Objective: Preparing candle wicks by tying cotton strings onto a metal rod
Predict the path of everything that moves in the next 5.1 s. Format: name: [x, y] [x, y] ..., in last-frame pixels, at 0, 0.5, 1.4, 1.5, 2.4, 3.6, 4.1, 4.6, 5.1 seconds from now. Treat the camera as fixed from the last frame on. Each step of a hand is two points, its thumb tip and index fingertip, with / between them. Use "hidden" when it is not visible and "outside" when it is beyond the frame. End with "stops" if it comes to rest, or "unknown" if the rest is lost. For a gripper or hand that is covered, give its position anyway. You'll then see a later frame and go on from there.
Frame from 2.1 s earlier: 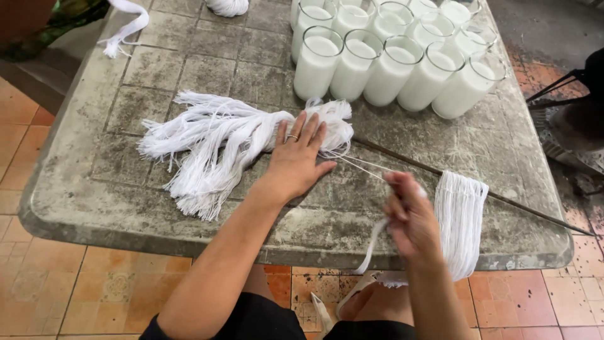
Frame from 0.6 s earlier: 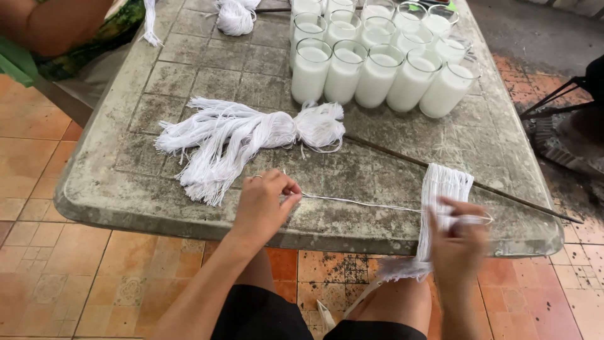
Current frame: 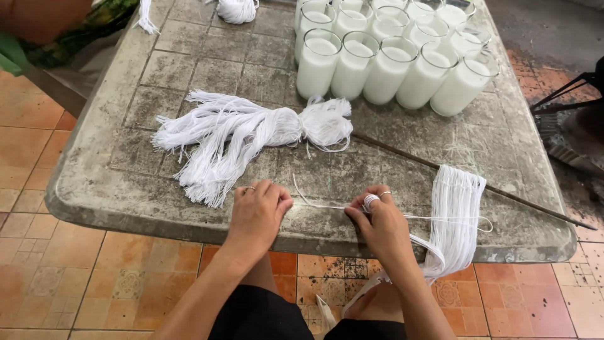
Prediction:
small bunch of knotted white wicks: [429, 247] [426, 245] [365, 233] [365, 240] [379, 255] [487, 277] [490, 274] [439, 241] [348, 254]
single white cotton string: [377, 212] [348, 208] [393, 225] [395, 232] [416, 255] [397, 233] [400, 229] [366, 261] [294, 263]
left hand: [294, 204]/[285, 206] [288, 172]/[281, 173] [332, 230]/[324, 226] [333, 235]/[326, 230] [339, 241]/[336, 243] [283, 232]/[288, 221] [293, 232]/[293, 226] [336, 230]/[333, 229] [322, 256]/[331, 254]
right hand: [345, 210]/[353, 213] [346, 212]/[353, 213] [331, 239]/[324, 239] [334, 243]/[327, 243] [345, 255]/[337, 249] [524, 234]/[528, 244] [531, 227]/[532, 240] [398, 240]/[410, 235] [302, 263]/[295, 260]

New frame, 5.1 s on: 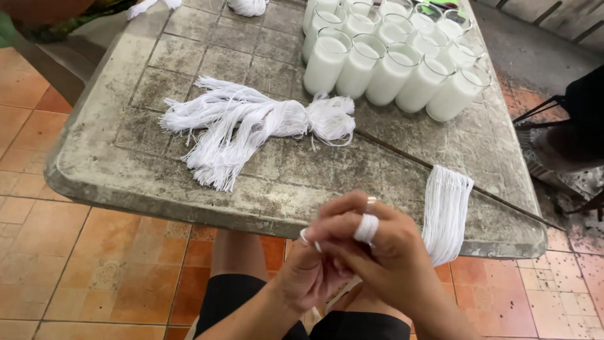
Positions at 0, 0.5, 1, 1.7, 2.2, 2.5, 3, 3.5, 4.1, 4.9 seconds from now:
small bunch of knotted white wicks: [366, 229] [403, 230] [404, 221] [409, 230] [405, 232] [384, 227] [387, 236] [390, 232] [378, 228] [388, 222]
single white cotton string: [310, 240] [335, 253] [369, 224] [374, 233] [362, 228] [361, 228] [351, 220] [351, 220] [351, 221] [362, 209]
left hand: [332, 237]/[340, 236] [366, 228]/[364, 221] [374, 225]/[369, 221] [374, 228]/[380, 222] [359, 220]/[356, 220] [362, 219]/[357, 226] [339, 201]/[339, 211] [347, 213]/[348, 221] [352, 205]/[354, 214] [356, 218]/[359, 224]
right hand: [322, 237]/[317, 233] [370, 233]/[378, 229] [369, 220]/[385, 213] [378, 232]/[391, 227] [374, 231]/[380, 228] [383, 223]/[355, 221] [365, 232]/[355, 237] [370, 232]/[357, 221] [346, 237]/[349, 225] [360, 217]/[360, 213]

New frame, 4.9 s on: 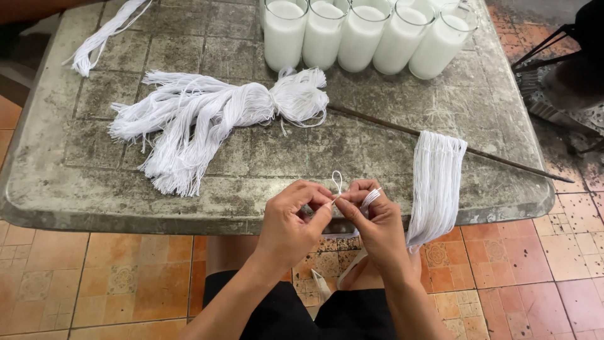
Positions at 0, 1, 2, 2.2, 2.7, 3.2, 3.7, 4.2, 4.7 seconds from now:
small bunch of knotted white wicks: [368, 201] [370, 202] [367, 207] [362, 210] [361, 251] [385, 235] [359, 250] [374, 245] [361, 199]
single white cotton string: [337, 192] [337, 194] [332, 207] [329, 208] [317, 216] [348, 251] [340, 250] hidden hidden
left hand: [329, 204]/[334, 209] [331, 202]/[329, 207] [325, 204]/[327, 215] [325, 202]/[321, 207] [274, 168]/[276, 177] [353, 256]/[348, 251] [334, 244]/[336, 242] [365, 275]/[375, 255] [315, 121]/[316, 112]
right hand: [338, 200]/[338, 195] [340, 202]/[339, 199] [343, 211]/[342, 211] [340, 217]/[340, 219] [349, 267]/[352, 266] [353, 257]/[352, 225] [338, 264]/[337, 262] [382, 219]/[368, 231] [346, 149]/[341, 141]

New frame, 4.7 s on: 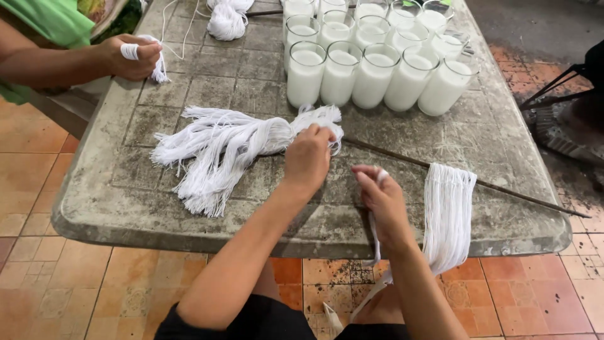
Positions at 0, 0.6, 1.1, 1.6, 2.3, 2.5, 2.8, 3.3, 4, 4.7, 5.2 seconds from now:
small bunch of knotted white wicks: [374, 227] [370, 222] [372, 239] [458, 266] [484, 263] [470, 263] [431, 257] [398, 267] [497, 313] [340, 258] [351, 280]
single white cotton string: hidden hidden hidden [416, 185] [427, 212] [387, 219] [351, 216] [397, 220] [372, 216] [326, 232] [291, 245]
left hand: [330, 152]/[332, 144] [328, 141]/[328, 137] [319, 142]/[321, 139] [319, 138]/[321, 135] [332, 210]/[335, 231] [287, 203]/[282, 193] [290, 204]/[290, 198] [308, 197]/[313, 196] [305, 208]/[302, 211] [314, 255]/[320, 261] [325, 245]/[328, 234]
right hand: [360, 178]/[355, 171] [331, 147]/[337, 138] [340, 142]/[347, 142] [510, 244]/[516, 229] [530, 207]/[545, 215] [500, 205]/[509, 208] [355, 212]/[358, 212] [305, 212]/[310, 209] [513, 229]/[528, 230] [322, 227]/[324, 226] [345, 243]/[349, 239]

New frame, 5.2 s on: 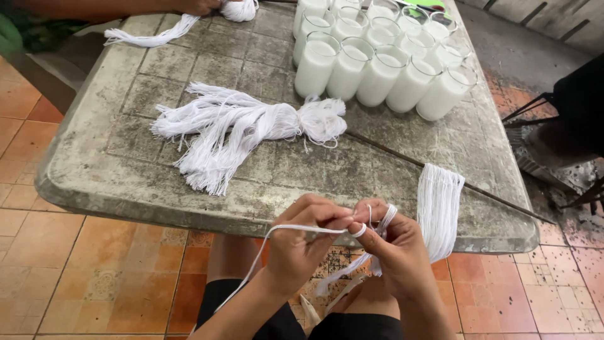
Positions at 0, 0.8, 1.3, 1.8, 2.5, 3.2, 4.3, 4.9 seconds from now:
small bunch of knotted white wicks: [359, 262] [357, 259] [373, 220] [348, 263] [353, 260] [361, 256] [379, 261] [353, 251]
single white cotton string: [297, 228] [346, 229] [347, 226] [338, 219] [344, 232] [352, 224] [350, 237] [338, 229]
left hand: [345, 223]/[347, 215] [348, 221]/[353, 216] [344, 221]/[344, 226] [327, 206]/[326, 215] [342, 226]/[338, 234] [339, 227]/[345, 236] [332, 244]/[333, 247] [326, 237]/[328, 241]
right hand: [355, 227]/[358, 223] [357, 226]/[359, 226] [354, 222]/[352, 225] [351, 223]/[351, 231] [348, 235]/[344, 229] [372, 222]/[375, 226] [373, 230]/[374, 232] [353, 233]/[355, 237]

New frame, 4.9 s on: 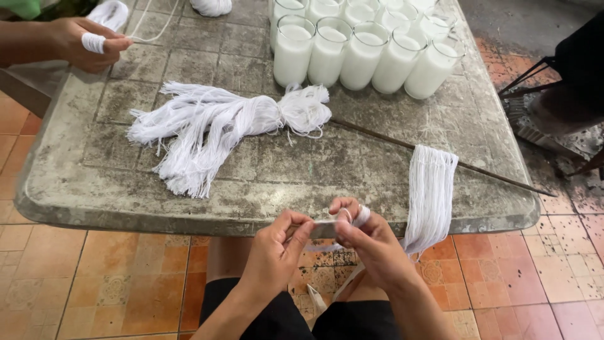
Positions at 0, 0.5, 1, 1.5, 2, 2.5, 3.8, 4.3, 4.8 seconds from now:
small bunch of knotted white wicks: [338, 245] [351, 217] [354, 185] [347, 172] [363, 183] [467, 286] [403, 238] [359, 181] [349, 198]
single white cotton string: hidden hidden hidden hidden [350, 126] [463, 248] [383, 198] [397, 202] [391, 202]
left hand: [312, 231]/[315, 235] [330, 216]/[333, 218] [319, 123]/[314, 119] [329, 118]/[326, 116] [319, 135]/[325, 110] [331, 141]/[353, 111] [295, 177]/[288, 179] [315, 204]/[309, 216] [317, 190]/[308, 191]
right hand: [337, 226]/[340, 230] [384, 195]/[394, 210] [376, 134]/[359, 130] [319, 124]/[324, 113] [375, 129]/[378, 125] [538, 243]/[533, 249] [312, 202]/[317, 200] [336, 182]/[333, 183] [324, 197]/[323, 194]

